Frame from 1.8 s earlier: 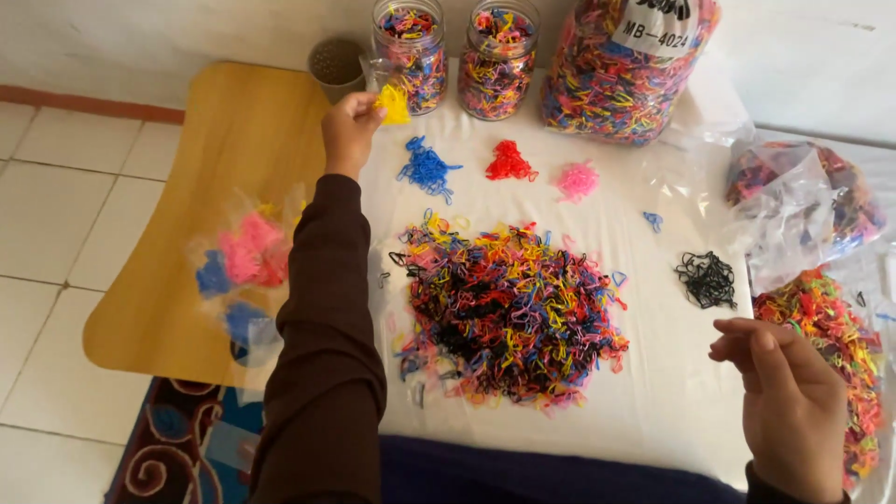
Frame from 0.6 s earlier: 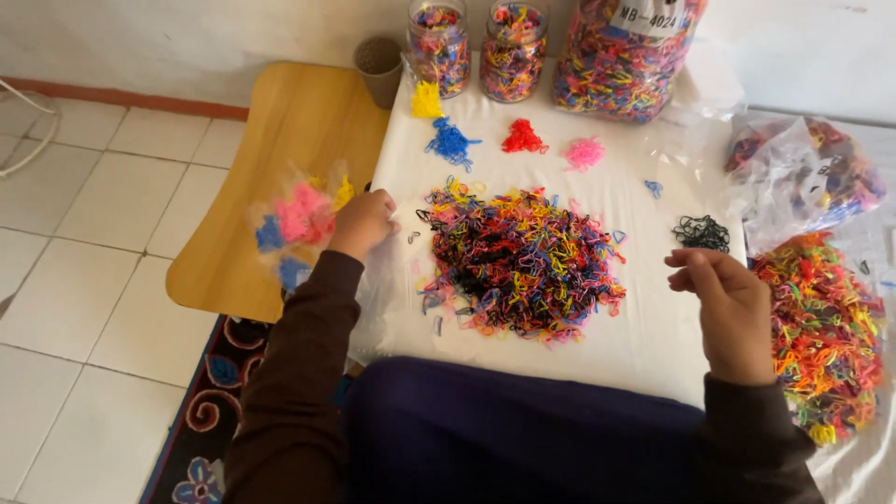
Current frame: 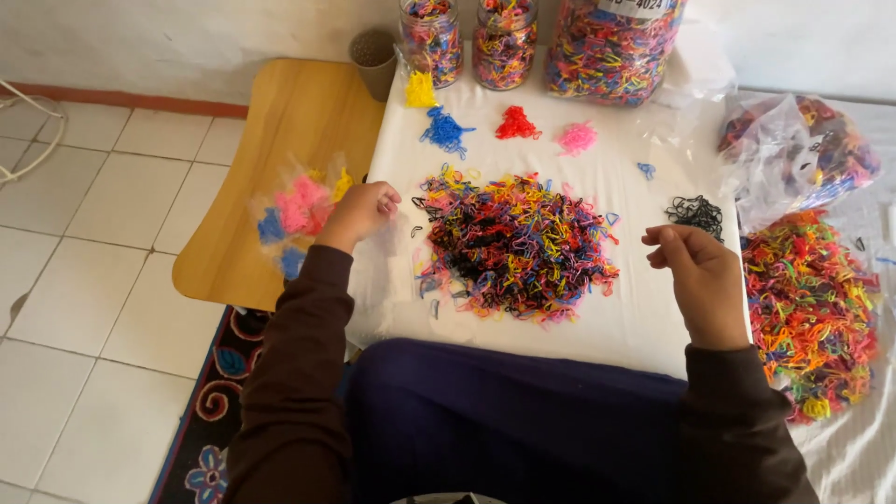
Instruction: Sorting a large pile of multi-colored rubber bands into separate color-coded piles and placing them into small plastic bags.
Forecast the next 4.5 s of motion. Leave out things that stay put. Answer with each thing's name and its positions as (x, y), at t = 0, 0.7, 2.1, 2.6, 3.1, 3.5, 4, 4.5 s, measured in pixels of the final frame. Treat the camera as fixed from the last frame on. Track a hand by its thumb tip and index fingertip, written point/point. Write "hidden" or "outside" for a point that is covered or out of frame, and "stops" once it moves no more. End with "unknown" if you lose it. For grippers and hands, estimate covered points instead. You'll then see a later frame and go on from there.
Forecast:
small clear plastic bag: hidden hidden (566, 253) (556, 230) (553, 243) (550, 238) (560, 282) (551, 257)
left hand: (382, 209)/(398, 206) (466, 204)/(471, 196) (566, 259)/(562, 252) (568, 257)/(557, 252) (562, 258)/(563, 248) (559, 267)/(551, 273) (575, 301)/(582, 251) (558, 273)/(563, 238)
right hand: (666, 234)/(648, 237) (613, 254)/(619, 229) (577, 260)/(572, 254) (575, 264)/(578, 255) (569, 261)/(574, 259) (569, 268)/(551, 256) (561, 286)/(555, 274) (685, 220)/(706, 196)

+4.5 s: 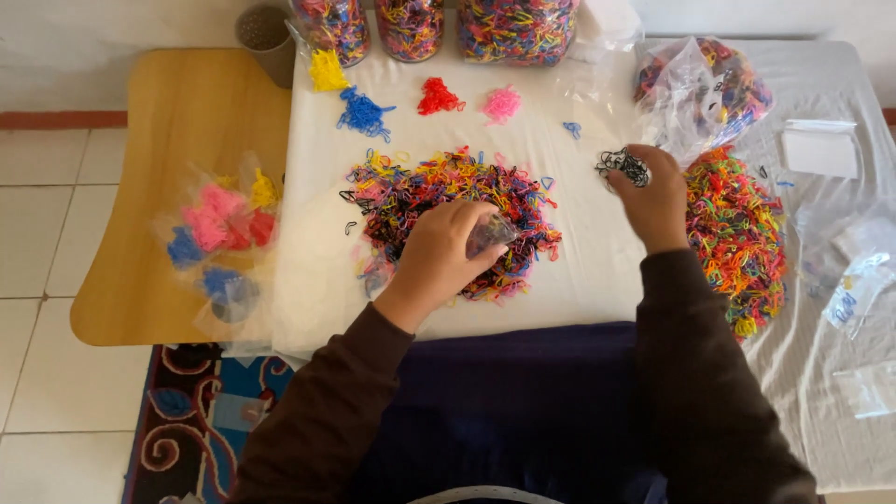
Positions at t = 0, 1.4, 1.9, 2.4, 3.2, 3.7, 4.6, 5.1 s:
small clear plastic bag: (490, 235) (578, 202) (586, 197) (600, 204) (592, 203) (589, 211) (593, 211) (604, 214)
bunch of black rubber bands: (624, 168) (637, 174) (610, 182) (613, 195) (602, 199) (591, 203) (602, 205) (606, 213)
left hand: (499, 249)/(498, 213) (582, 222)/(580, 190) (608, 212)/(589, 189) (607, 223)/(599, 200) (616, 224)/(608, 187) (619, 212)/(606, 191) (612, 234)/(606, 196) (625, 234)/(617, 193)
right hand: (613, 175)/(629, 148) (628, 174)/(632, 164) (605, 187)/(605, 173) (605, 204)/(602, 192) (603, 202)/(610, 190) (601, 204)/(593, 197) (625, 212)/(607, 196) (625, 204)/(611, 197)

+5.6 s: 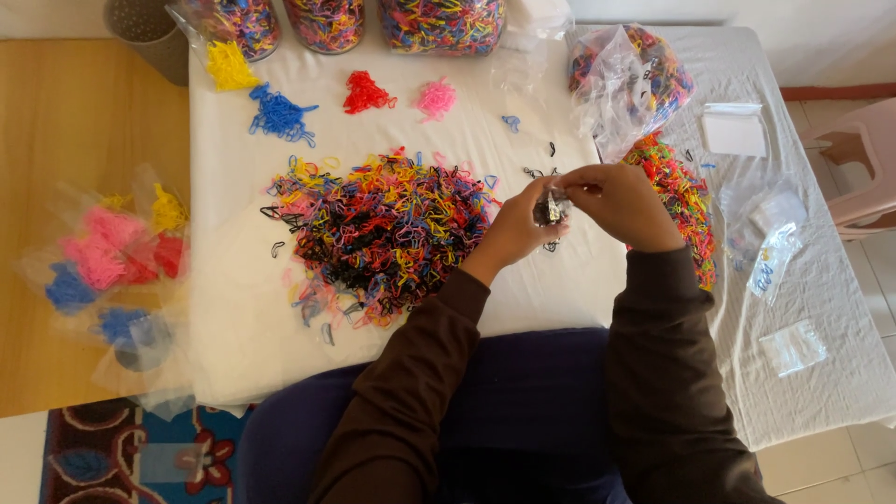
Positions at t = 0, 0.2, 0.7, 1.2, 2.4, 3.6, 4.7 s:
small clear plastic bag: (550, 209) (546, 200) (543, 196) (544, 201) (523, 173) (531, 182) (534, 192)
bunch of black rubber bands: (549, 210) (544, 202) (541, 200) (543, 206) (519, 181) (525, 191) (530, 196)
left hand: (571, 231)/(559, 181) (571, 221)/(556, 170) (567, 218)/(556, 165) (558, 224)/(555, 169) (539, 191)/(526, 146) (542, 202)/(535, 155) (540, 206)/(542, 164)
right hand: (571, 193)/(560, 185) (587, 176)/(566, 167) (563, 183)/(558, 176) (553, 191)/(560, 179) (553, 176)/(553, 165) (560, 186)/(553, 179) (578, 173)/(560, 166)

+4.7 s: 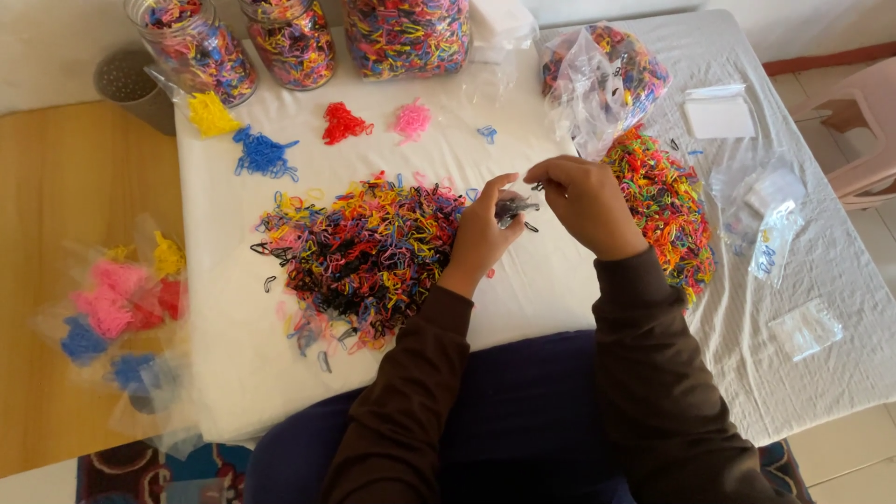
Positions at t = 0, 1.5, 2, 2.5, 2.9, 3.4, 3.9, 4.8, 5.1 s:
small clear plastic bag: (512, 204) (504, 192) (515, 199) (507, 194) (514, 194) (515, 209) (503, 191) (309, 205) (383, 205)
bunch of black rubber bands: (508, 209) (500, 198) (514, 204) (503, 201) (511, 203) (515, 213) (504, 193) (308, 215) (379, 214)
small tangle of black rubber bands: hidden hidden hidden hidden hidden hidden hidden (379, 231) (446, 197)
left hand: (520, 218)/(516, 176) (518, 210)/(500, 166) (536, 220)/(519, 170) (523, 211)/(502, 166) (529, 216)/(512, 170) (532, 226)/(524, 175) (522, 215)/(517, 160) (329, 214)/(296, 173) (394, 222)/(375, 181)
right hand: (549, 183)/(530, 178) (533, 167)/(539, 157) (548, 166)/(551, 154) (536, 254)/(538, 243) (559, 147)/(570, 146) (520, 198)/(525, 187) (648, 125)/(625, 141) (378, 236)/(371, 222) (452, 197)/(455, 185)

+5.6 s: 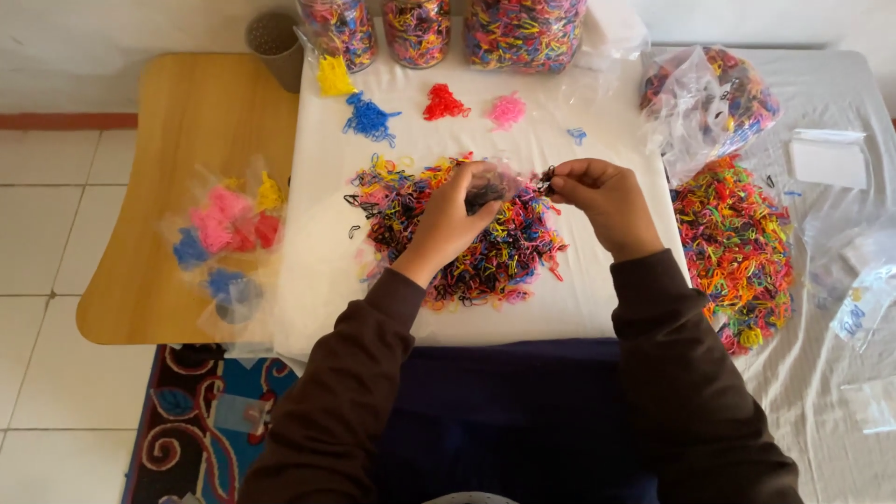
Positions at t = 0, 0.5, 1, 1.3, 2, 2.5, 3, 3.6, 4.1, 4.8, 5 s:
small clear plastic bag: (494, 186) (501, 191) (519, 210) (519, 215) (567, 201) (576, 190) (538, 215) (450, 136) (398, 127) (453, 152) (465, 165)
bunch of black rubber bands: (484, 192) (491, 198) (510, 216) (514, 221) (564, 206) (575, 194) (534, 222) (453, 149) (404, 140) (453, 166) (460, 175)
small tangle of black rubber bands: (546, 182) (561, 173) (534, 201) hidden hidden hidden hidden hidden hidden hidden hidden
left hand: (498, 204)/(493, 165) (501, 209)/(498, 172) (515, 226)/(523, 189) (525, 237)/(528, 195) (534, 242)/(527, 176) (512, 203)/(514, 170) (527, 239)/(531, 211) (459, 166)/(446, 144) (410, 157)/(385, 133) (453, 184)/(435, 155) (459, 194)/(447, 163)
right hand: (551, 183)/(554, 173) (569, 173)/(572, 163) (551, 200)/(545, 190) (549, 205)/(532, 191) (591, 175)/(595, 166) (602, 179)/(601, 177) (559, 203)/(565, 192) (558, 181)/(563, 169) (433, 222)/(423, 213) (521, 198)/(513, 182) (542, 188)/(519, 176)

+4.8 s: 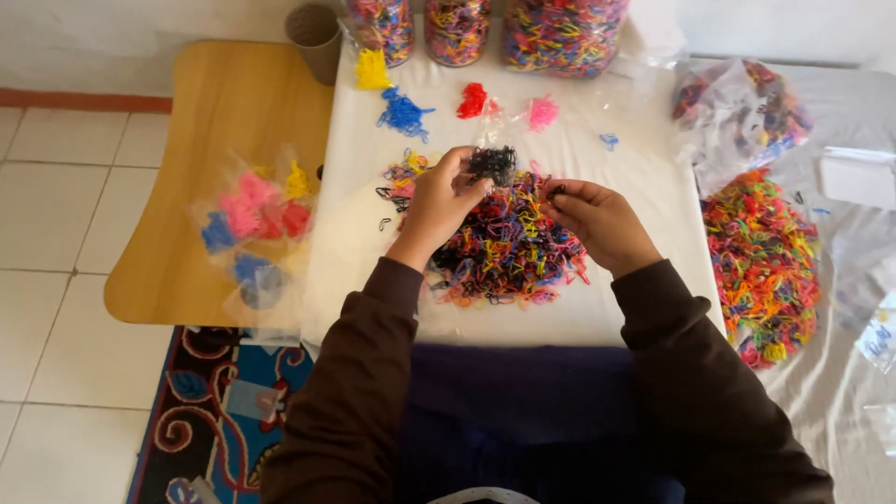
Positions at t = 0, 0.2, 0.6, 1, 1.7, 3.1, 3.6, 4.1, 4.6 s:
small clear plastic bag: (493, 150) (504, 164) (536, 200) (549, 214) (550, 210) (466, 136) (471, 138) (472, 137) (477, 142)
bunch of black rubber bands: (491, 164) (498, 174) (526, 208) (535, 219) (540, 219) (464, 150) (469, 151) (469, 151) (475, 156)
pinch of black rubber bands: (554, 195) (568, 193) (598, 172) (579, 196) hidden hidden hidden hidden hidden
left hand: (491, 182)/(473, 152) (496, 192)/(485, 161) (511, 220)/(520, 190) (520, 229)/(531, 204) (525, 230)/(535, 202) (461, 166)/(443, 143) (466, 168)/(448, 144) (468, 167)/(449, 143) (471, 172)/(459, 146)
right hand: (557, 200)/(549, 184) (579, 190)/(556, 177) (603, 172)/(599, 158) (587, 196)/(580, 188) (580, 189)/(580, 174) (516, 221)/(513, 207) (536, 217)/(538, 198) (539, 214)/(529, 205) (532, 213)/(532, 203)

